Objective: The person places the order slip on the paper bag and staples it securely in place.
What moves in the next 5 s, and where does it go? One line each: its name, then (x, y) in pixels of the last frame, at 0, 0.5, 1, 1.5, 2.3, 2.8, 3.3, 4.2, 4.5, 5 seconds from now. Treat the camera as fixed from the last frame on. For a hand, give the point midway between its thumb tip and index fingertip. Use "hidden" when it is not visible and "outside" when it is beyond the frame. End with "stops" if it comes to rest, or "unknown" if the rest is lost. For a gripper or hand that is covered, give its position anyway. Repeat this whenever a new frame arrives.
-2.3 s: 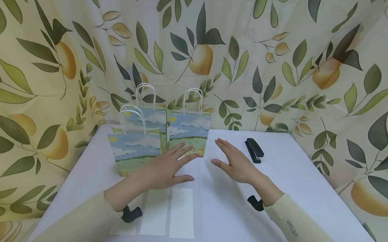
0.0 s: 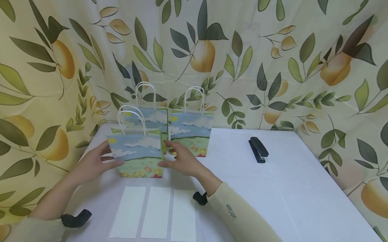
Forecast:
landscape-print paper bag: (137, 155) (138, 155) (144, 152) (155, 153) (172, 156) (182, 157) (190, 158) (194, 156) stops
left hand: (131, 151) (129, 148) (134, 147) (147, 146) (163, 150) (172, 149) (180, 149) (183, 152) (183, 154) (182, 160)
right hand: (168, 151) (166, 151) (173, 149) (184, 150) (198, 154) (206, 156) (214, 157) (214, 160) (213, 162) (212, 165)

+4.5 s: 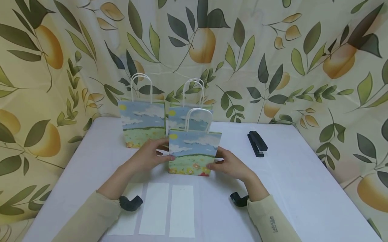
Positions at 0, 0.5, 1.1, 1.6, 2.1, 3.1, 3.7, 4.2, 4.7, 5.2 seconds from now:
white order slip: (182, 210) (182, 210) (182, 210) (182, 210) (182, 210) (182, 210) (183, 209) (185, 207) (187, 189) (182, 167)
left hand: (181, 149) (180, 156) (180, 158) (179, 157) (174, 158) (185, 195) (184, 194) (189, 187) (188, 174) (183, 156)

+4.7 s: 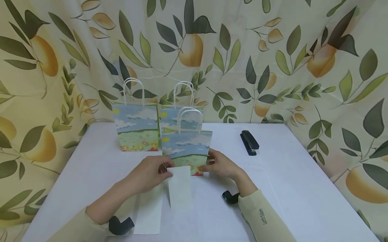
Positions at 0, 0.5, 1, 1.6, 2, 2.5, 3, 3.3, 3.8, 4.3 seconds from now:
white order slip: (179, 188) (174, 166) (172, 153) (174, 149) (180, 147) (185, 147) (187, 147) (187, 147) (188, 147) (191, 148)
left hand: (180, 172) (175, 155) (170, 143) (173, 134) (179, 133) (185, 134) (187, 135) (187, 135) (188, 135) (190, 136)
right hand: (204, 160) (204, 160) (204, 160) (204, 160) (205, 160) (205, 160) (204, 161) (205, 153) (204, 135) (207, 137)

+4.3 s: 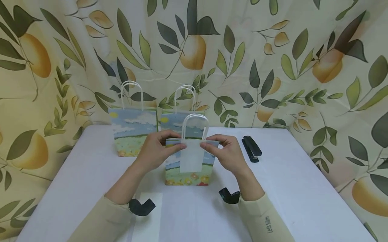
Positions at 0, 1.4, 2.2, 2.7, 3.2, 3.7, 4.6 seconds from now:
black stapler: (252, 149) (252, 149) (252, 149) (250, 148) (250, 149) (248, 148) (242, 129)
right hand: (209, 144) (233, 126) (259, 134) (263, 141) (262, 146) (257, 146) (250, 130)

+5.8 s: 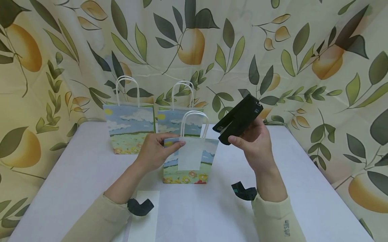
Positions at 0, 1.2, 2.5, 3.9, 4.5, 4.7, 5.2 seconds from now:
black stapler: (239, 120) (215, 131) (201, 133) stops
left hand: (191, 143) (195, 145) (195, 145) (201, 147) stops
right hand: (239, 123) (215, 135) (205, 143) stops

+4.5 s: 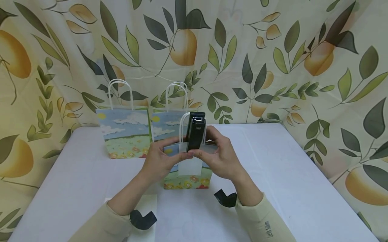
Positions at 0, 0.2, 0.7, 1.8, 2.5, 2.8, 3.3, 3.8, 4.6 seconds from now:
black stapler: (196, 132) (196, 132) (196, 132) (195, 132) (198, 135) (204, 130) (218, 124) (238, 117) (243, 111)
right hand: (199, 141) (200, 140) (199, 141) (199, 142) (201, 141) (205, 137) (216, 130) (232, 125) (241, 115)

